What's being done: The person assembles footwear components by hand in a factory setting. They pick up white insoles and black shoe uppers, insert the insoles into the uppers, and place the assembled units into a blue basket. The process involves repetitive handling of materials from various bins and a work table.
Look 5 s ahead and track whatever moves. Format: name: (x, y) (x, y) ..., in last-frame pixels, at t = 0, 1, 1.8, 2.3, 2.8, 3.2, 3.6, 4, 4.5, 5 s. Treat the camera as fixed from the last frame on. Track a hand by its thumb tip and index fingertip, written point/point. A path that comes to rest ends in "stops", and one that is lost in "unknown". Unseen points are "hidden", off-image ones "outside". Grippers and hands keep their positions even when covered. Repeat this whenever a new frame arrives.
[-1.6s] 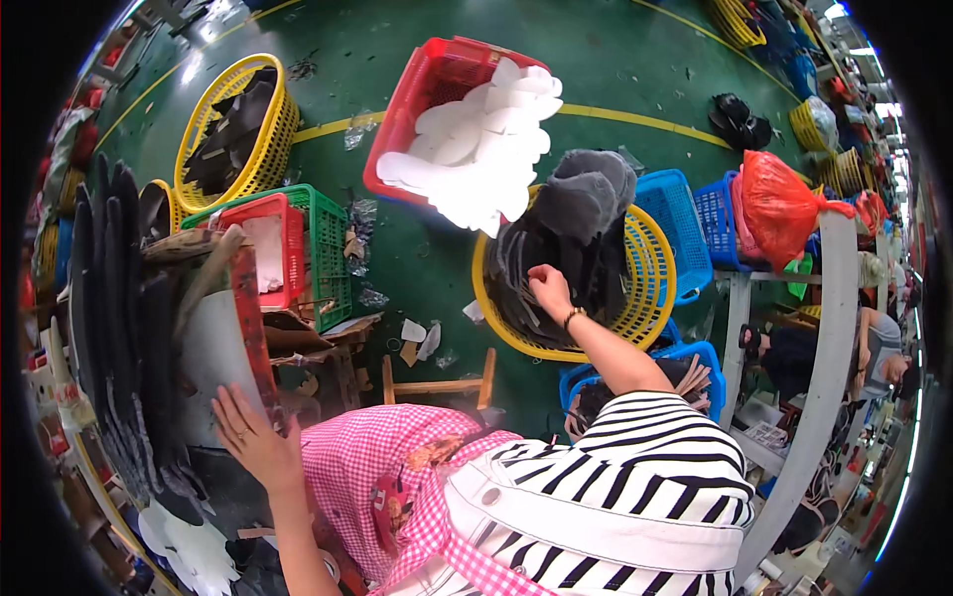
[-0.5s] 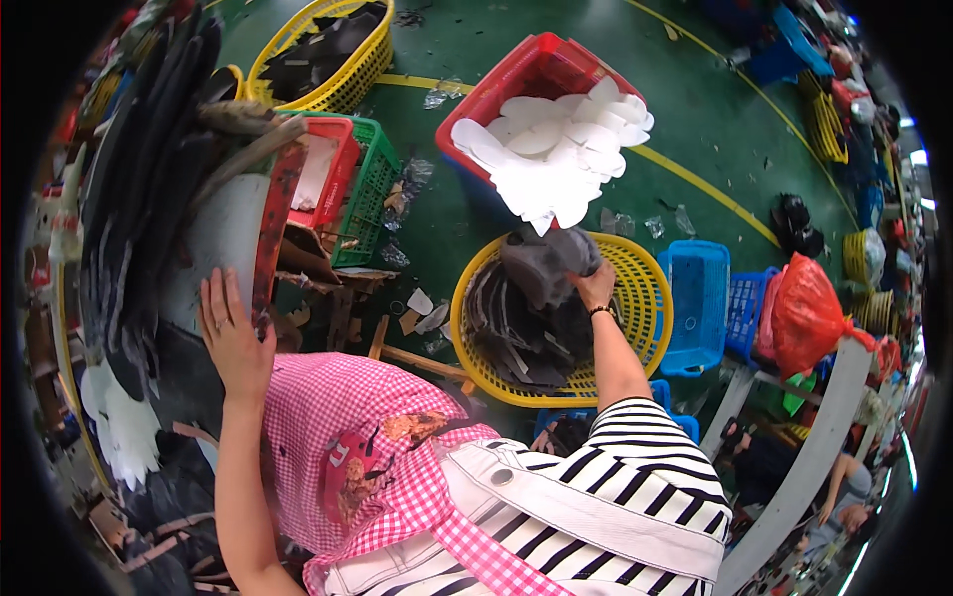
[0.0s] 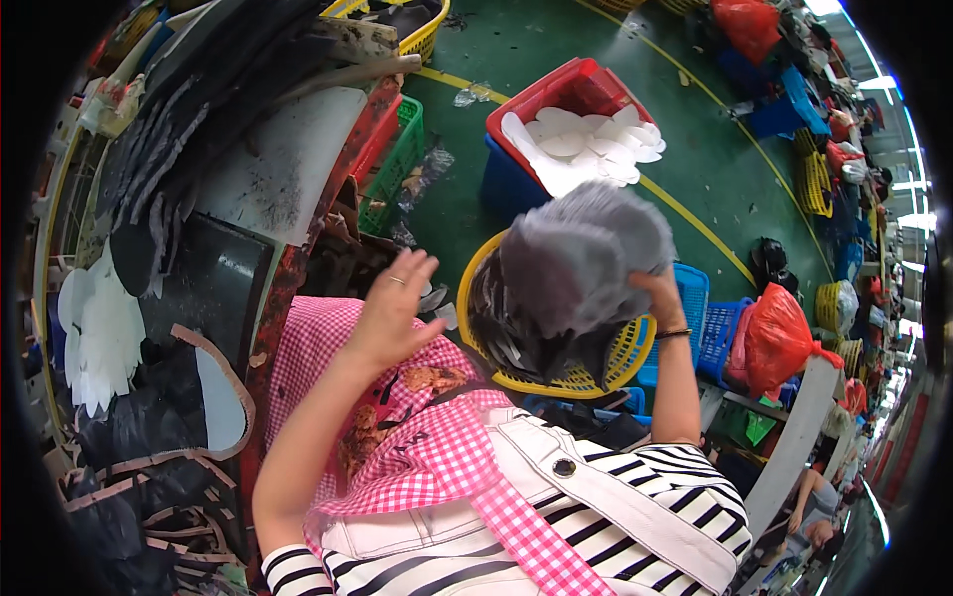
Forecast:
bundle of dark fur linings: (584, 256) (410, 223) (132, 160) (67, 195) stops
black and grey fur boot lining: hidden hidden (298, 328) (456, 252) (473, 236) (519, 235) (474, 49) (78, 126) (74, 144) hidden
left hand: (437, 320)/(432, 252) (323, 394)/(171, 342) (216, 290)/(174, 269) (196, 223)/(166, 188) (280, 298)/(266, 274) (277, 341)/(261, 322) (209, 369)/(151, 327) unknown
right hand: (630, 274)/(631, 242) (616, 87)/(585, 55) (173, 165)/(163, 150) (456, 201)/(449, 195) (473, 264)/(494, 217) (540, 229)/(530, 208) outside outside/(209, 1) (116, 105)/(95, 107) (145, 72)/(113, 83)

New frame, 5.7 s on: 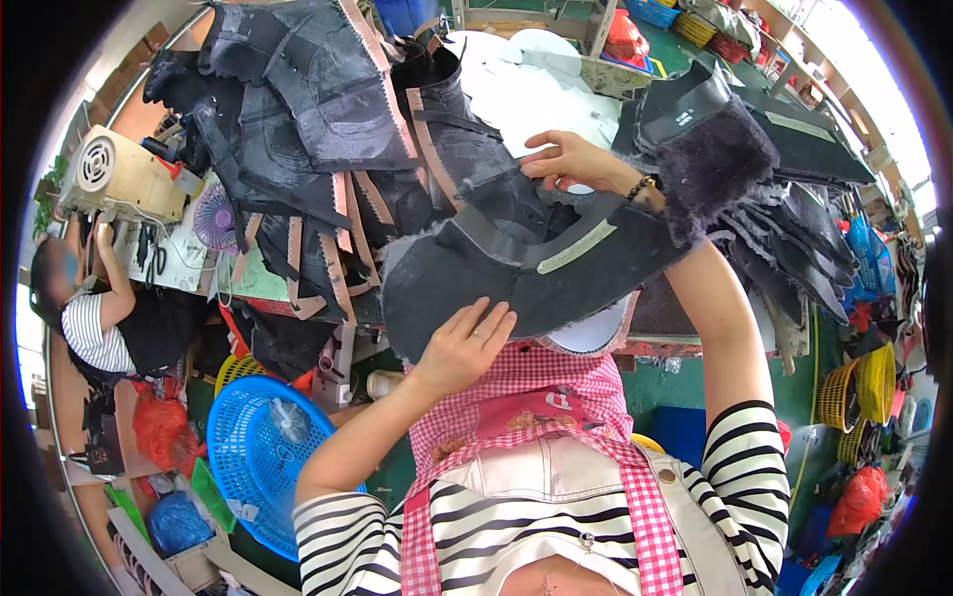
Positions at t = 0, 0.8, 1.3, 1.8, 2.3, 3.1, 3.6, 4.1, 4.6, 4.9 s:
black and grey fur boot lining: (514, 276) (532, 284) (524, 280) (545, 297) (545, 297) (441, 271) (445, 277) (460, 231) (632, 310) (635, 304)
black boot upper with tan trim: (484, 179) (484, 179) (492, 146) (697, 101) (630, 369) (548, 308) (541, 315) (547, 321) (584, 372) (586, 374)
left hand: (487, 338)/(507, 313) (549, 303)/(536, 251) (554, 284)/(554, 256) (408, 108)/(356, 26) (542, 345)/(492, 345) (550, 260)/(513, 268) (551, 265)/(523, 268) (562, 285)/(529, 280) (589, 352)/(586, 340) (588, 347)/(582, 339)
right hand: (529, 170)/(525, 151) (704, 92)/(697, 66) (507, 110)/(534, 115) (748, 21)/(722, 55) (718, 221)/(616, 243) (621, 264)/(637, 285) (615, 265)/(636, 278) (623, 278)/(603, 241) (654, 314)/(646, 319) (666, 320)/(660, 315)

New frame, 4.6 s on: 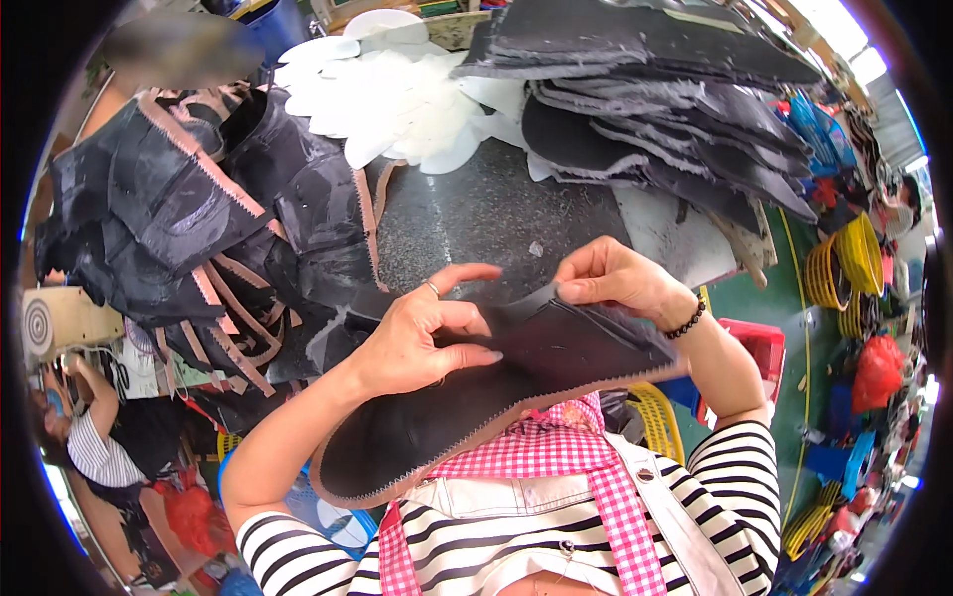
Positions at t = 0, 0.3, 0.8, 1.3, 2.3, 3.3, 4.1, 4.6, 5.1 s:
black and grey fur boot lining: (514, 305) (515, 299) (522, 293) (510, 312) (478, 318) (337, 337) (305, 346) (308, 378) (266, 363)
black boot upper with tan trim: (491, 380) (493, 382) (488, 377) (493, 389) (488, 394) (394, 418) (398, 439) (406, 451) (423, 464)
left hand: (487, 361)/(481, 347) (490, 351)/(480, 345) (490, 345)/(479, 342) (499, 363)/(484, 354) (431, 383)/(388, 335) (377, 366)/(330, 351) (336, 362)/(310, 340) (350, 379)/(316, 358) (352, 404)/(322, 366)
right hand: (557, 291)/(553, 296) (569, 298)/(561, 291) (572, 315)/(579, 314) (562, 335)/(564, 319) (590, 317)/(592, 289) (425, 324)/(417, 310) (464, 365)/(520, 319) (470, 383)/(510, 350) (428, 398)/(494, 357)

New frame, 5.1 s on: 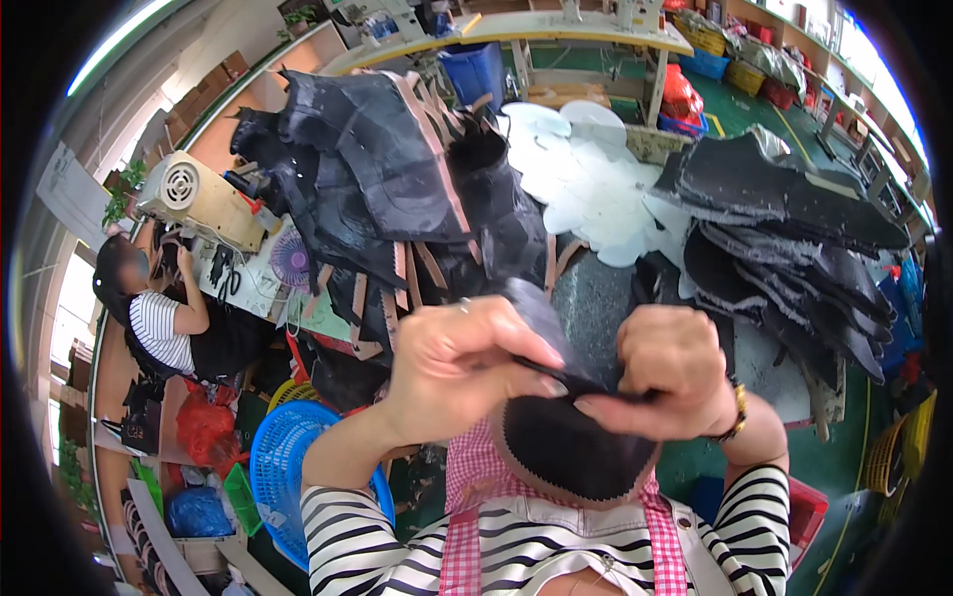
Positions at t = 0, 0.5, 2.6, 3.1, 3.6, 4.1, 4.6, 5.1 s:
black and grey fur boot lining: (536, 320) (580, 278) (581, 330) (557, 364) (541, 390) (557, 391) (566, 394) (573, 396)
black boot upper with tan trim: (573, 443) (567, 393) (533, 284) (549, 310) (551, 337) (525, 330) (593, 339) (620, 349)
left hand: (543, 383)/(546, 346) (537, 302)/(521, 239) (508, 349)/(489, 332) (484, 371)/(480, 353) (476, 385)/(470, 372) (482, 381)/(467, 346) (578, 353)/(569, 322) (592, 360)/(580, 337)
right hand: (592, 402)/(649, 386) (589, 344)/(594, 301) (608, 386)/(566, 370) (600, 346)/(589, 313) (558, 378)/(559, 358) (548, 351)/(574, 342) (603, 356)/(623, 345) (643, 372)/(667, 373)

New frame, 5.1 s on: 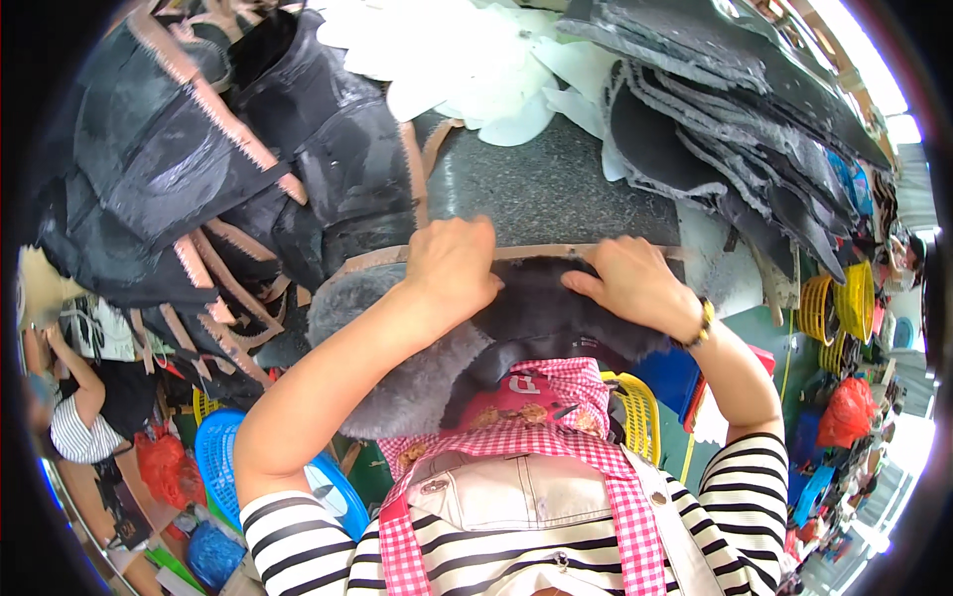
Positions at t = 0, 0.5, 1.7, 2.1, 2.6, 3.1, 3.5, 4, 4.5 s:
black and grey fur boot lining: (484, 331) (480, 332) (596, 214) (534, 225) (534, 225) (534, 225) (581, 228) (594, 194) (579, 192)
black boot upper with tan trim: (529, 253) (560, 258) (434, 295) (434, 295) (434, 295) (434, 295) (434, 295) (471, 294) (467, 296)
white notched heel insert: hidden hidden hidden hidden (474, 34) (584, 91) (476, 396) (492, 211) (442, 219)
left hand: (497, 280)/(473, 255) (547, 293)/(524, 264) (526, 331)/(502, 267) (488, 94)/(448, 52) (498, 102)/(442, 48) (469, 76)/(434, 50) (367, 144)/(451, 204) (462, 285)/(464, 218) (442, 308)/(457, 275)
right hand: (568, 284)/(599, 277) (591, 317)/(588, 289) (558, 223)/(513, 205) (465, 44)/(480, 11) (462, 47)/(470, 20) (649, 171)/(665, 126) (531, 400)/(509, 356) (547, 199)/(517, 159) (504, 258)/(488, 216)

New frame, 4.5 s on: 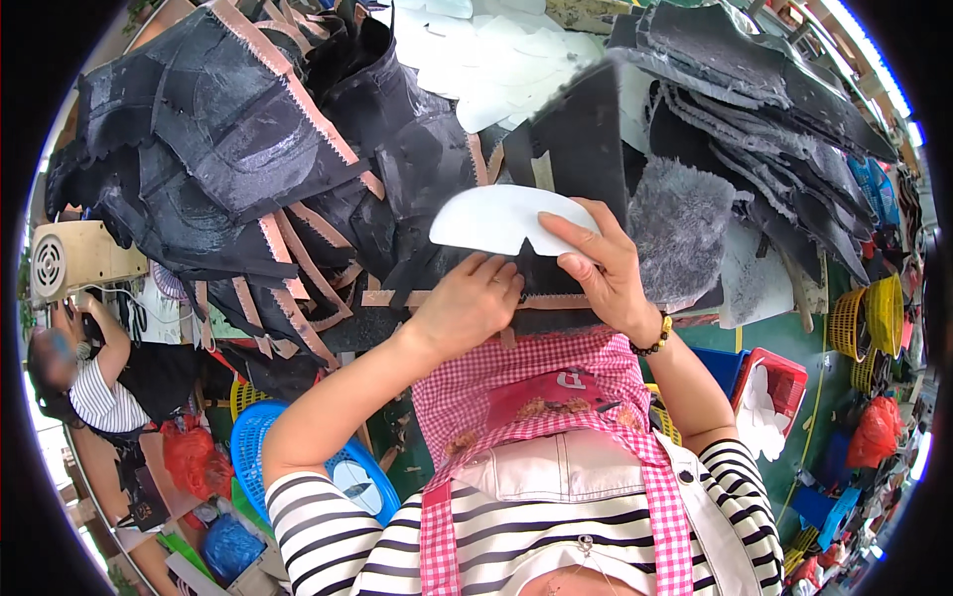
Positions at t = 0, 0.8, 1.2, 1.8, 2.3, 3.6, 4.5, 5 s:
black and grey fur boot lining: (625, 201) (600, 224) (590, 240) (592, 246) (606, 201) (551, 262) (567, 288) (558, 294)
black boot upper with tan trim: (529, 291) (512, 240) (516, 307) (510, 316) (518, 295) (495, 324) (442, 259) (524, 344)
white notched heel insert: (511, 219) (524, 267) (511, 269) (508, 286) (517, 248) hidden hidden hidden
left hand: (503, 305)/(517, 274) (515, 289)/(510, 272) (467, 312)/(497, 273) (460, 313)/(471, 298) (497, 284)/(498, 247) (435, 291)/(412, 288) (423, 318)/(410, 317) (440, 242)/(433, 236)
right hand: (565, 254)/(550, 217) (548, 299)/(536, 265) (544, 299)/(528, 285) (534, 306)/(532, 290) (538, 281)/(547, 266) (548, 293)/(534, 271) (478, 240)/(493, 235) (547, 252)/(548, 234)

